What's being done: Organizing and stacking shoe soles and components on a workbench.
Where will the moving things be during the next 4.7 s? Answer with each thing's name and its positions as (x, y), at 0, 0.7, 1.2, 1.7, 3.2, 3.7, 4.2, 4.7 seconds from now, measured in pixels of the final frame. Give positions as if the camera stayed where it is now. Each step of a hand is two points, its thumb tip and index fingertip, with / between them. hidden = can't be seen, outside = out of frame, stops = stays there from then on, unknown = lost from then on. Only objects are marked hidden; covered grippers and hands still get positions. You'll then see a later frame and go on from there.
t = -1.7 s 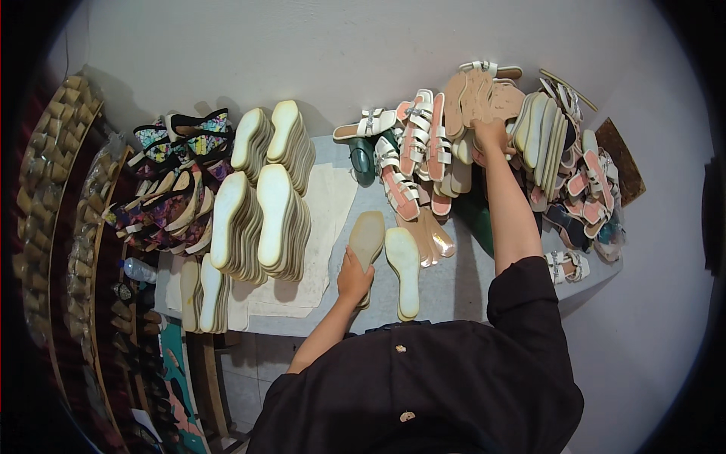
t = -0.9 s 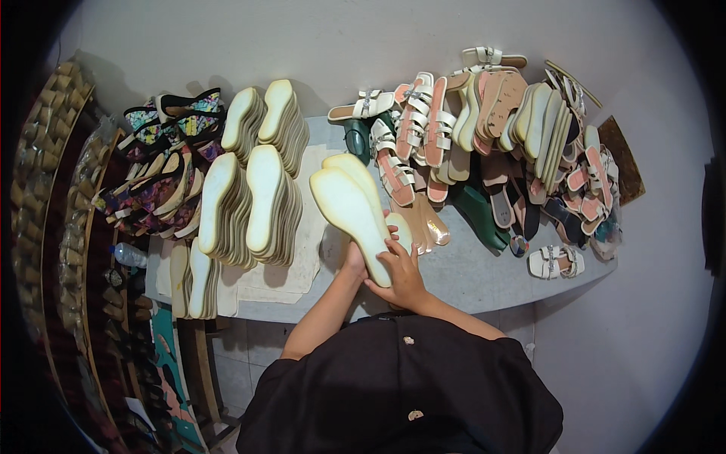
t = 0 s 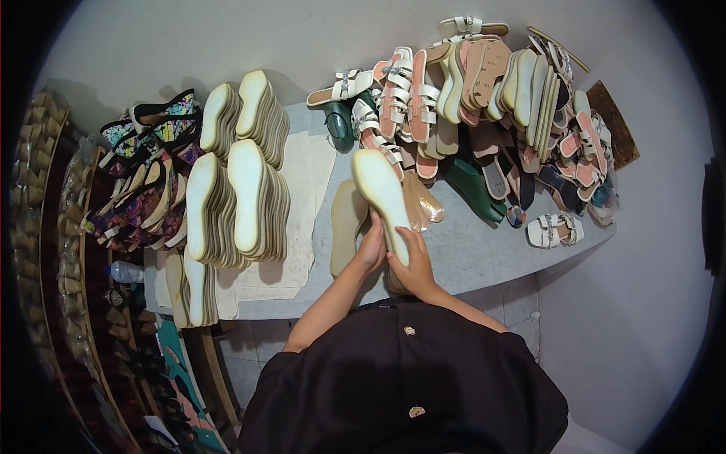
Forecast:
small bunch of white insoles: (383, 199) (392, 232) (391, 233) (391, 233) hidden hidden hidden hidden
cream insole: (468, 77) (468, 77) (468, 77) (461, 59) (390, 228) (389, 232) stops
pale cream insole: hidden hidden hidden hidden (474, 76) (474, 76) (478, 75) (494, 48)
left hand: (369, 213)/(390, 209) (381, 240)/(379, 224) (351, 248)/(342, 223) (355, 246)/(353, 226) (392, 249)/(388, 251) (398, 249)/(389, 223) unknown
right hand: (391, 256)/(399, 229) (399, 275)/(403, 254) (409, 257)/(425, 228) (445, 75)/(442, 56) (405, 262)/(408, 248) (403, 265)/(408, 254) (464, 118)/(490, 100) (520, 89)/(518, 78)

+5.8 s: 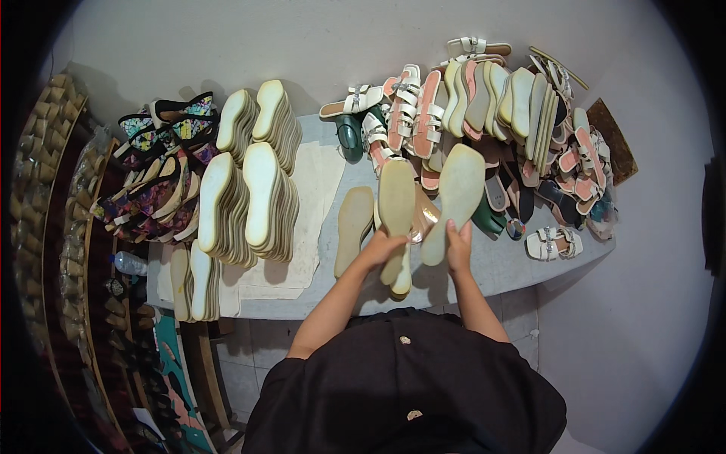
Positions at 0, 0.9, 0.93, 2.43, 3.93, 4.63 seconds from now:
pale cream insole: (456, 199) (395, 224) (395, 224) (397, 236) (396, 235) hidden
yellowish insole: (396, 213) (373, 193) (372, 195) hidden hidden hidden
bunch of cream insoles: (455, 100) (455, 100) (455, 100) (455, 100) (453, 89) (379, 210)
left hand: (410, 240)/(407, 224) (370, 221)/(397, 215) (370, 221)/(395, 216) (395, 245)/(376, 225) (415, 247)/(413, 224) (388, 211)/(393, 208)
right hand: (446, 222)/(450, 208) (407, 240)/(416, 216) (405, 241)/(412, 219) (410, 247)/(424, 230) (459, 120)/(460, 102) (398, 276)/(401, 250)

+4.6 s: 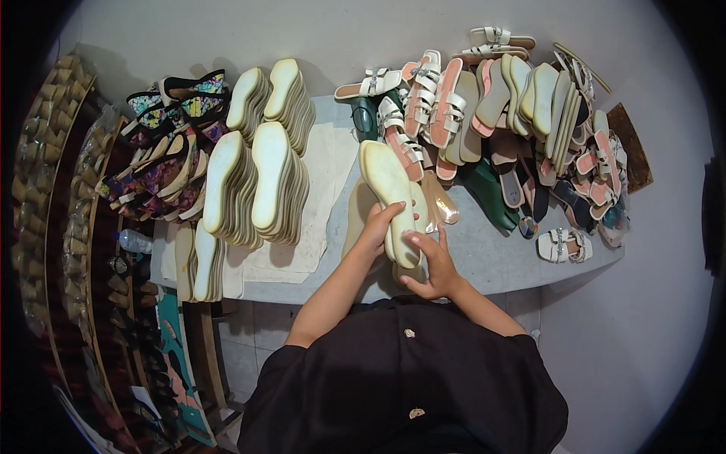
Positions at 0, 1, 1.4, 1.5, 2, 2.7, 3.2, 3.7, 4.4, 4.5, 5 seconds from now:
bunch of cream insoles: (392, 199) (411, 230) (411, 226) (411, 225) (409, 225) (411, 225) (411, 225) hidden hidden hidden hidden
bunch of white insoles: (542, 98) (542, 98) (542, 98) (542, 98) (542, 98) (543, 94) (472, 96) (346, 182) (357, 219) stops
cream insole with yellow edge: hidden hidden hidden hidden hidden hidden (454, 88) (410, 221) stops
left hand: (402, 200)/(408, 198) (399, 237)/(384, 219) unknown
right hand: (408, 268)/(413, 242) (426, 254)/(425, 250) (418, 245)/(432, 227) (417, 243)/(432, 226) (432, 213)/(446, 198) (521, 113)/(550, 122) (460, 158)/(494, 142) (412, 228)/(428, 199) (437, 224)/(446, 205) (435, 225)/(444, 206) (433, 228)/(441, 210)

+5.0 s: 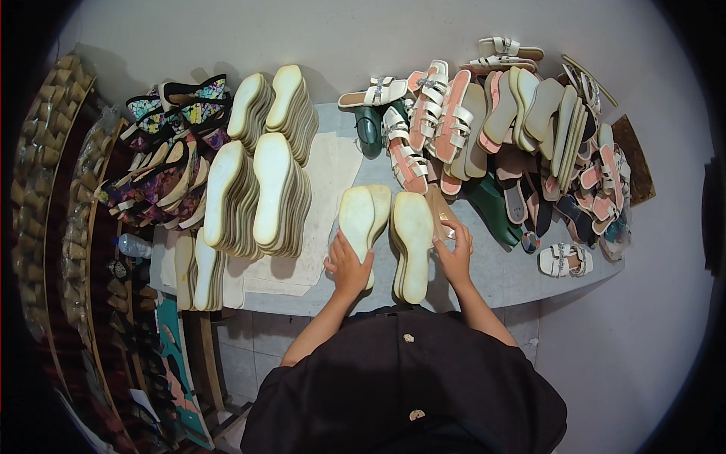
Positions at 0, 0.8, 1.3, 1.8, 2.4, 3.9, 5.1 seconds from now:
bunch of white insoles: (357, 230) (365, 221) (375, 219) (367, 224) (367, 224) hidden hidden
bundle of beige insoles: (571, 133) (571, 133) (578, 145) (567, 132) (565, 146) (357, 234) (363, 234)
left hand: (368, 255)/(338, 233) (370, 250)/(347, 218) (374, 243)/(347, 210) (370, 232)/(356, 205) (365, 228)/(356, 207) (368, 234)/(363, 223) (361, 236)/(364, 247)
right hand: (435, 243)/(443, 225) (529, 154)/(564, 149) (552, 166)/(581, 167) (543, 158)/(557, 158) (542, 155)/(561, 160) (433, 235)/(437, 211) (425, 246)/(438, 223)

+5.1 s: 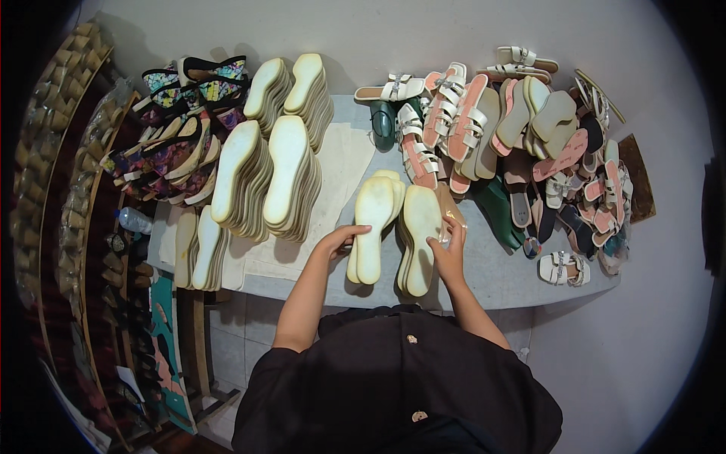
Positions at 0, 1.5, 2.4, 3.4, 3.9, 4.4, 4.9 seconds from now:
tall stack of cream insoles: hidden (380, 232) (380, 249) (347, 265) (310, 282) (304, 276) (310, 275)
left hand: (368, 228)/(369, 239) (379, 238)/(382, 238) (358, 307)/(346, 243) (352, 312)/(347, 266) (306, 313)/(272, 284) (281, 279)/(265, 252) (304, 297)/(296, 256)
right hand: (430, 242)/(445, 220) (417, 261)/(431, 235) (374, 309)/(373, 261) (347, 313)/(360, 254) (326, 306)/(311, 259) (325, 299)/(313, 251) (333, 299)/(316, 251)

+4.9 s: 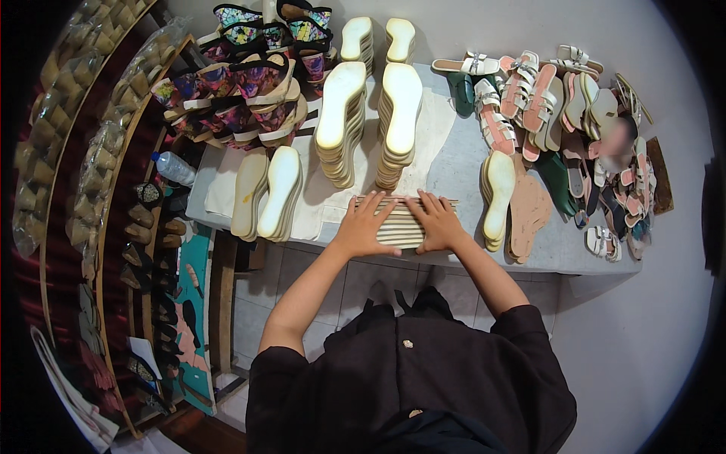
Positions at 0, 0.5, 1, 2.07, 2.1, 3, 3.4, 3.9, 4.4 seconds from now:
tall stack of cream insoles: (402, 222) (400, 224) (399, 222) (467, 223) (464, 224) (333, 216) (240, 204) (240, 182) (241, 179)
left hand: (395, 245)/(393, 201) (379, 248)/(391, 198) (377, 250)/(388, 192) (441, 261)/(438, 187) (441, 262)/(437, 191) (332, 278)/(307, 234) (237, 230)/(246, 226) (230, 199)/(239, 200) (228, 193)/(244, 196)
right hand: (418, 251)/(409, 198) (424, 247)/(417, 197) (421, 249)/(417, 195) (447, 250)/(452, 215) (449, 248)/(450, 220) (336, 290)/(321, 251) (240, 243)/(262, 212) (226, 210)/(256, 200) (222, 207)/(254, 195)

